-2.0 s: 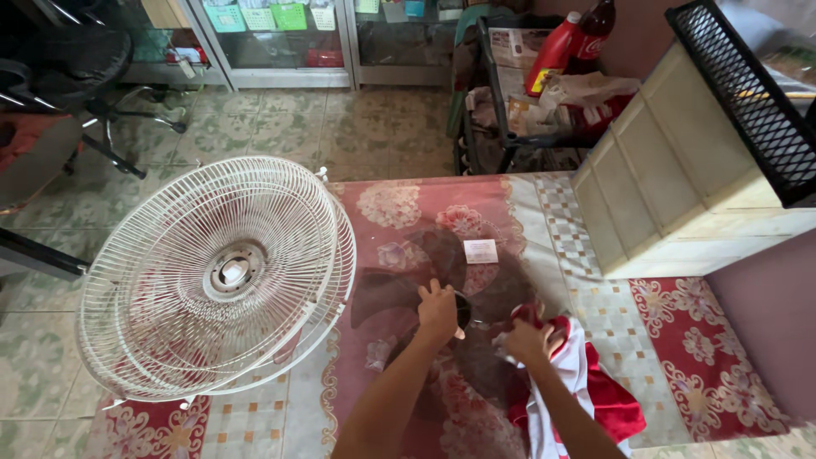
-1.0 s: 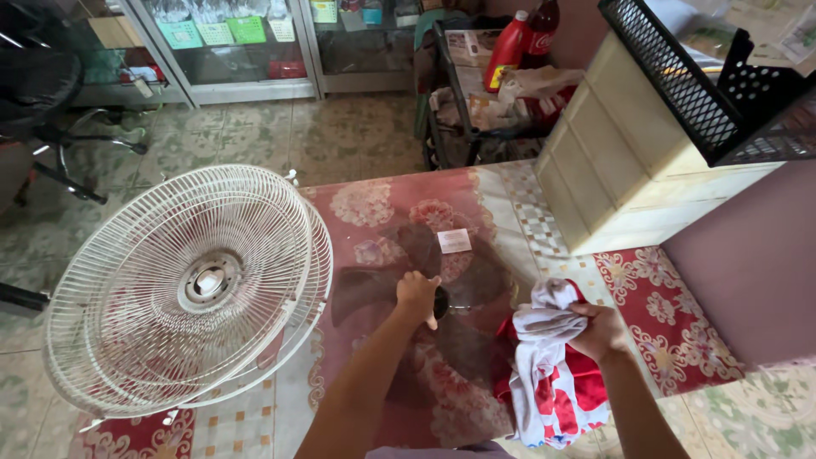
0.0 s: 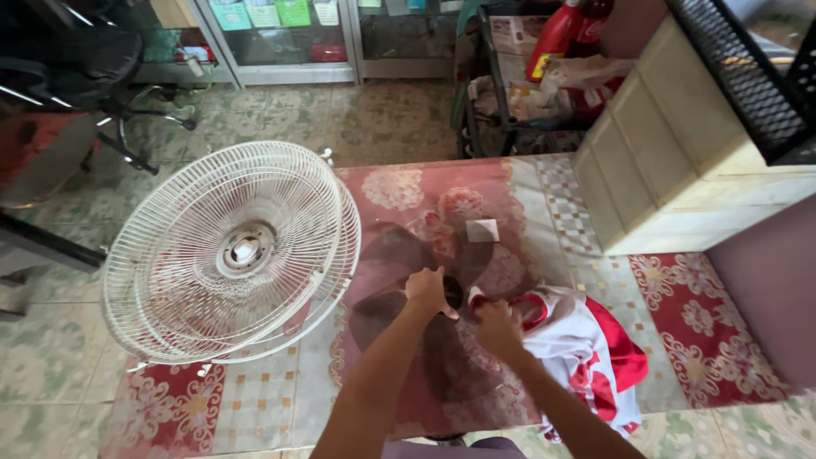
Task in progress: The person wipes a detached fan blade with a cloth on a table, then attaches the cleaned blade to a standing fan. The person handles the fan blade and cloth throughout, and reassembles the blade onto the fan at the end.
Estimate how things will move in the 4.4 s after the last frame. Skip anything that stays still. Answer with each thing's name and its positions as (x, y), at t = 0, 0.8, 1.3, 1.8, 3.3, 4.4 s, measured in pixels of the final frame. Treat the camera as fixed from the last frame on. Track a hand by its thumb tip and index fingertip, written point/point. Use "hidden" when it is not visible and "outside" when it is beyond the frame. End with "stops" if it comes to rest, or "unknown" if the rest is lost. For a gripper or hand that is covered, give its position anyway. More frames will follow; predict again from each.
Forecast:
left hand: (452, 317)/(437, 278) (454, 313)/(432, 265) stops
right hand: (482, 323)/(480, 310) (473, 333)/(470, 303) (495, 309)/(495, 303) (492, 306)/(491, 303) (486, 330)/(480, 322) (501, 300)/(497, 292)

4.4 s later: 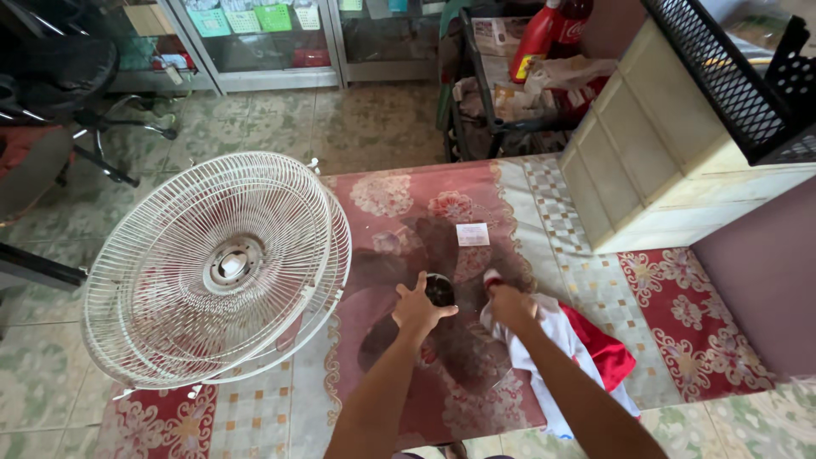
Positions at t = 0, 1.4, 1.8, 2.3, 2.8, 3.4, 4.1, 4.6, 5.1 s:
red and white cloth: (571, 353) (546, 343) (560, 338) (551, 344) (565, 348) (575, 356) (582, 359) stops
right hand: (494, 305)/(490, 297) (496, 272)/(491, 268) (490, 282)/(488, 277) (493, 279)/(490, 275) (495, 299)/(495, 293) (497, 304)/(497, 295) (502, 322)/(503, 318) (503, 310)/(504, 305) (502, 309)/(502, 306)

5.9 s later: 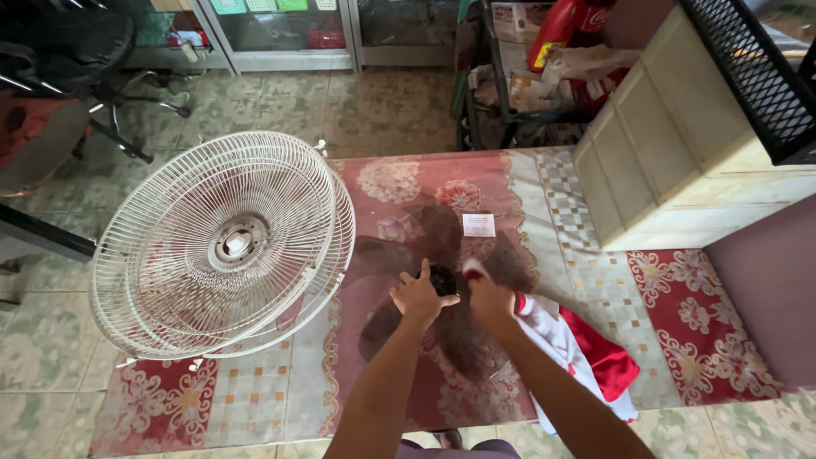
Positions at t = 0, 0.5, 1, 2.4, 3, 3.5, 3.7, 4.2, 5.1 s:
red and white cloth: (576, 353) (558, 360) (564, 352) (576, 359) (575, 356) (572, 356) (571, 359) stops
left hand: (459, 302)/(423, 258) (460, 303)/(423, 259) (430, 318)/(448, 259) (436, 301)/(452, 264) (440, 290)/(449, 271) (438, 292)/(447, 272) (439, 291)/(447, 271) (443, 287)/(450, 270) (438, 292)/(448, 269)
right hand: (477, 293)/(475, 289) (511, 275)/(508, 271) (575, 283)/(560, 274) (476, 325)/(477, 318) (470, 330)/(471, 320) (479, 310)/(483, 306) (475, 312)/(479, 304) (468, 327)/(473, 319) (480, 339)/(483, 332)

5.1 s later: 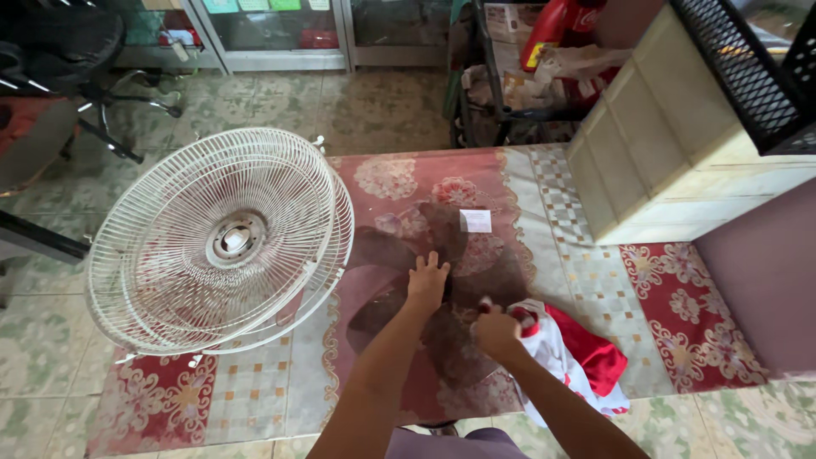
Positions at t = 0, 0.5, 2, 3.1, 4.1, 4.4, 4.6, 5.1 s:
red and white cloth: (566, 356) (565, 356) (537, 337) (545, 341) (567, 349) (568, 349) (567, 353) (577, 352)
left hand: (437, 288)/(446, 265) (442, 277)/(449, 264) (446, 289)/(467, 274) stops
right hand: (479, 334)/(481, 326) (500, 314)/(511, 298) (502, 266)/(501, 259) (506, 284)/(512, 276) (489, 306)/(498, 301) (491, 304)/(501, 303) (489, 307)/(498, 307) (503, 312)/(514, 313)

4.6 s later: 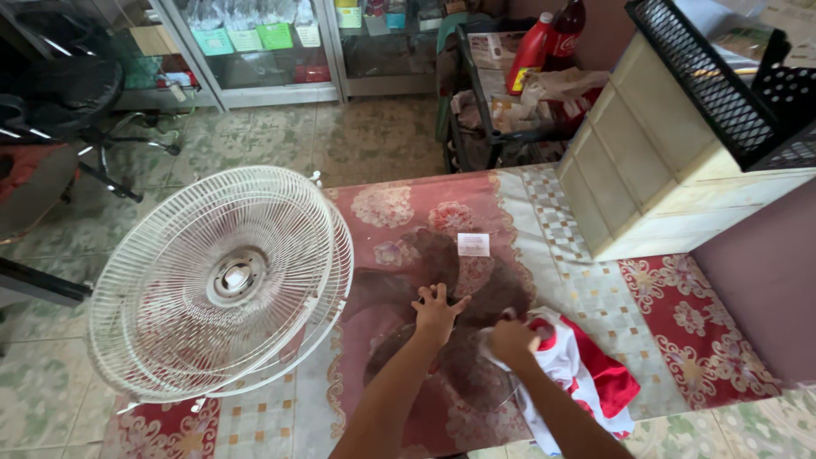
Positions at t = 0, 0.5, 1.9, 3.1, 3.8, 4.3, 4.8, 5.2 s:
left hand: (449, 316)/(467, 296) (449, 315)/(470, 295) (448, 347)/(463, 288) (433, 314)/(441, 296) (439, 296)/(439, 289) stops
right hand: (492, 330)/(501, 329) (506, 334)/(517, 335) (583, 274)/(584, 272) (465, 330)/(470, 329) (468, 337)/(471, 336) (469, 338)/(469, 334) (472, 314)/(471, 311) (479, 320)/(480, 312)

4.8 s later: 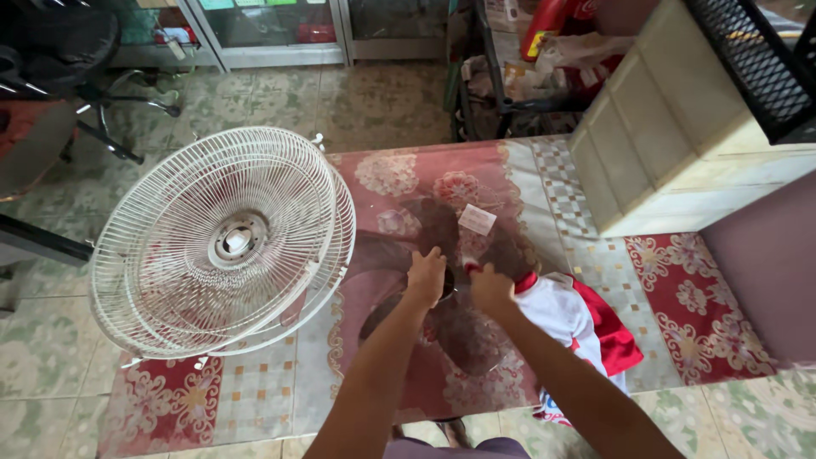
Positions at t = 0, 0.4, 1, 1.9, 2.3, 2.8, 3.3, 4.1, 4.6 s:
red and white cloth: (574, 330) (577, 331) (577, 334) (579, 333) (575, 333) (578, 333) (577, 331) (548, 306) (548, 301)
right hand: (474, 285)/(474, 282) (481, 290)/(482, 283) (481, 308)/(479, 299) (487, 305)/(484, 296) (474, 309)/(484, 302) (482, 298)/(491, 290) (496, 275)/(493, 274) (497, 249)/(494, 245) (495, 252)/(494, 249)

